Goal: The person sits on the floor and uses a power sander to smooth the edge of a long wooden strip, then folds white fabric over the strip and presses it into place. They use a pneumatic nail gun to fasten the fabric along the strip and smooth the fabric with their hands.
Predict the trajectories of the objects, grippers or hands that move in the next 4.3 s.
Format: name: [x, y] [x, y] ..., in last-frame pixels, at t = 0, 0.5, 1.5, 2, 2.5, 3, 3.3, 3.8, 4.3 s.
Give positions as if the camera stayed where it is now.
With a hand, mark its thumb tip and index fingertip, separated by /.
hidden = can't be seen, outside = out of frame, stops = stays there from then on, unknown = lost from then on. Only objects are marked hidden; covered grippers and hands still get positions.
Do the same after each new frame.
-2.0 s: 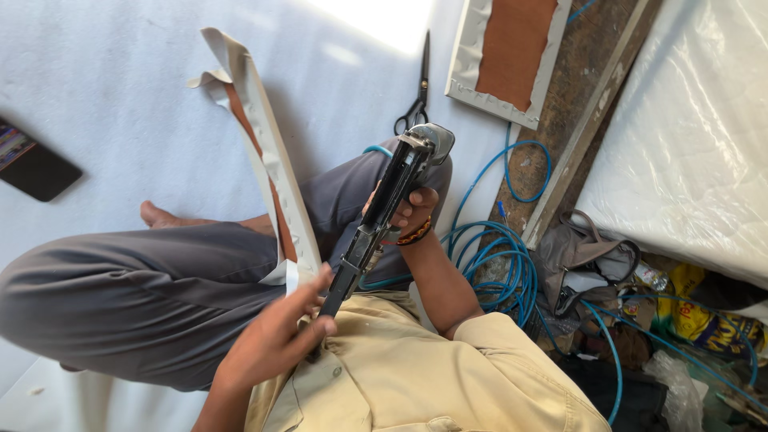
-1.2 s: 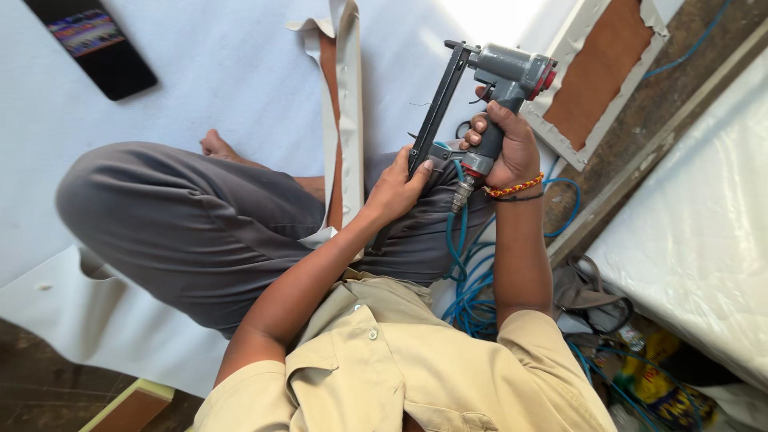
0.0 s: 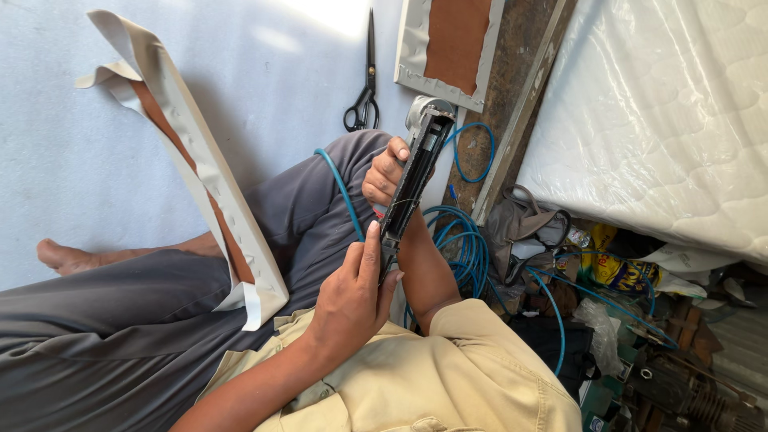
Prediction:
grey and red pneumatic staple gun: [418, 162] [410, 161] [372, 198] [367, 198] [337, 200] [407, 134] [371, 106] [253, 147] [215, 149]
long wooden strip wrapped in white fabric: [196, 174] [196, 174] [196, 174] [196, 174] [196, 174] [196, 174] [212, 187] stops
left hand: [396, 274]/[371, 222] [398, 267]/[370, 211] [373, 304]/[322, 262] [362, 311]/[342, 286] [335, 394]/[278, 296] [113, 221]/[120, 200] [206, 166]/[202, 184] [202, 152]/[208, 176] [203, 156]/[206, 174]
right hand: [426, 163]/[404, 157] [423, 158]/[401, 152] [379, 182]/[354, 170] [377, 200]/[355, 190] [350, 204]/[331, 200] [411, 175]/[394, 132] [380, 156]/[390, 133] [281, 165]/[276, 146] [246, 165]/[236, 143]

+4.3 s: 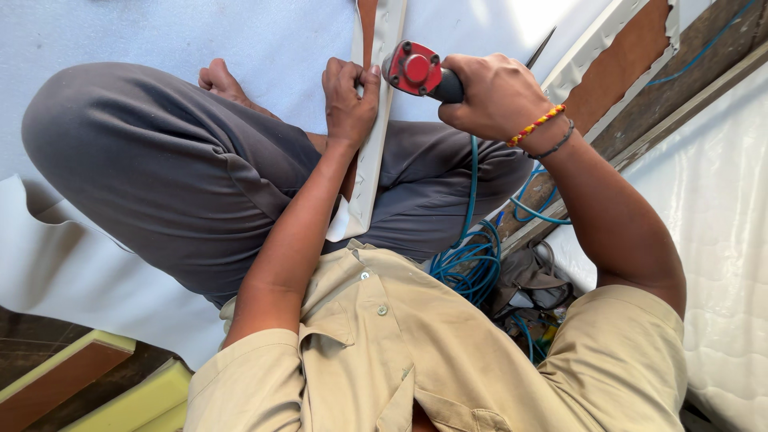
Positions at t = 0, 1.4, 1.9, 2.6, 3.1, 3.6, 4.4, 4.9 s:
grey and red pneumatic staple gun: [426, 74] [509, 14] [489, 25] [481, 42] stops
long wooden strip wrapped in white fabric: [376, 96] [380, 95] [381, 83] [395, 136] [400, 164] [364, 148] [339, 80] [435, 281]
left hand: [377, 68]/[365, 85] [361, 66]/[362, 77] [381, 74]/[369, 20] [383, 229]/[361, 154] [376, 255]/[372, 208] [323, 177]/[336, 153] [312, 221]/[308, 156] [306, 362]/[155, 297]
right hand: [447, 104]/[445, 80] [507, 42]/[522, 2] [478, 34]/[479, 24] [438, 74]/[401, 62] [427, 86]/[405, 73] [398, 281]/[420, 234] [479, 144]/[471, 115] [391, 263]/[408, 258]

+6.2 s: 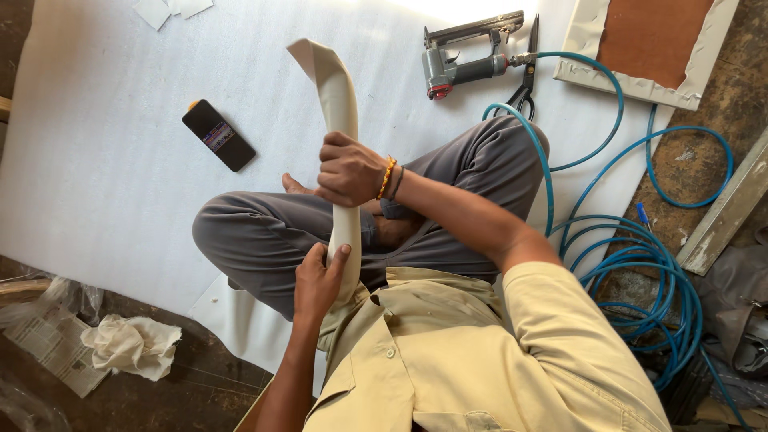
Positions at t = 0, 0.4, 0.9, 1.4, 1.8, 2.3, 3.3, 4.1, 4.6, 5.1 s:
long wooden strip wrapped in white fabric: [343, 168] [339, 183] [356, 214] [366, 207] [363, 207] [349, 218] [328, 203] [332, 172] [323, 191] [324, 197]
left hand: [346, 245]/[333, 266] [361, 256]/[343, 273] [348, 260]/[347, 272] [352, 253]/[355, 265] [346, 241]/[368, 251] [338, 256]/[360, 259] [316, 226]/[332, 232] [244, 106]/[253, 99] [251, 200]/[256, 169] [266, 201]/[273, 179]
right hand: [316, 190]/[338, 184] [334, 172]/[332, 177] [335, 164]/[338, 145] [342, 170]/[366, 143] [357, 151]/[352, 162] [354, 167]/[332, 184] [348, 177]/[335, 182] [346, 147]/[332, 136] [273, 119]/[281, 127] [289, 98]/[319, 133]

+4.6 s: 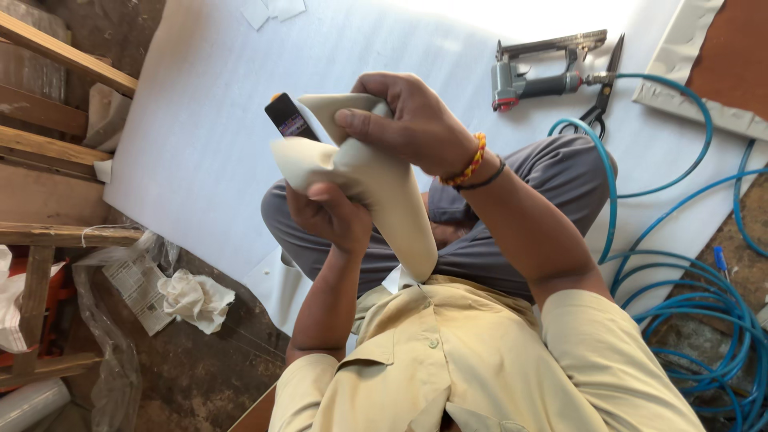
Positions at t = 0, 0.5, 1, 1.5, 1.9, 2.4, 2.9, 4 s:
long wooden strip wrapped in white fabric: [382, 186] [382, 192] [373, 199] [389, 191] [382, 198] [374, 208] [398, 196] [417, 176]
left hand: [321, 186]/[327, 161] [332, 189]/[340, 171] [323, 171]/[330, 163] [339, 171]/[353, 164] [354, 177]/[348, 177] [320, 161]/[315, 181] [348, 167]/[363, 172] [394, 147]/[414, 133]
right hand: [350, 119]/[355, 127] [365, 102]/[385, 135] [361, 121]/[384, 150] [395, 114]/[413, 142] [382, 130]/[403, 152] [374, 145]/[396, 167] [417, 118]/[433, 145] [440, 92]/[430, 120]

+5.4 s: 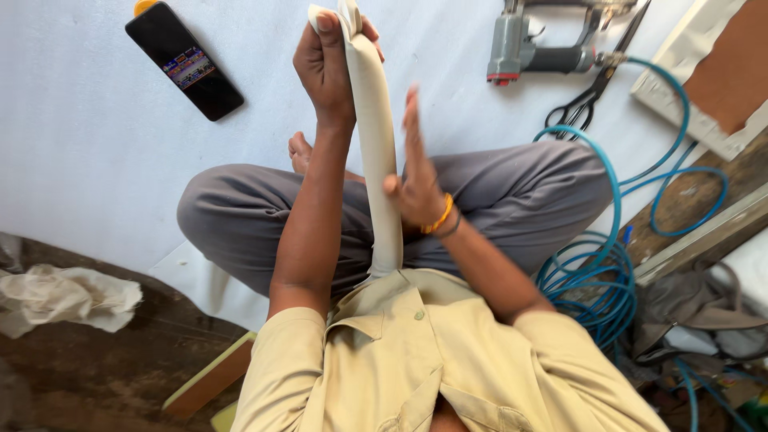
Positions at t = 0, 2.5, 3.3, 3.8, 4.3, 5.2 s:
grey and red pneumatic staple gun: [547, 41] outside [508, 40] [508, 40] [508, 40] hidden
long wooden strip wrapped in white fabric: [376, 138] hidden [395, 131] [413, 142] [391, 154] [392, 154]
right hand: [378, 189]/[411, 99] [562, 27]/outside [404, 53]/outside [425, 13]/[436, 29] [427, 46]/[401, 41] [385, 126]/[392, 87]

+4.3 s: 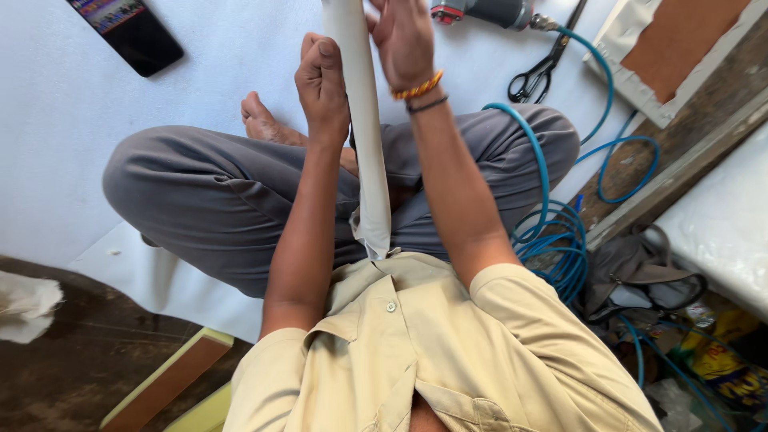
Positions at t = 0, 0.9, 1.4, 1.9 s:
long wooden strip wrapped in white fabric: [361, 108] [358, 115] [360, 118] [361, 129]
left hand: [330, 46]/[350, 71] [315, 25]/[328, 56] [317, 32]/[324, 59] [320, 40]/[323, 66]
right hand: outside [351, 82]/[356, 43] [366, 54]/[352, 52] [310, 70]/[327, 58]

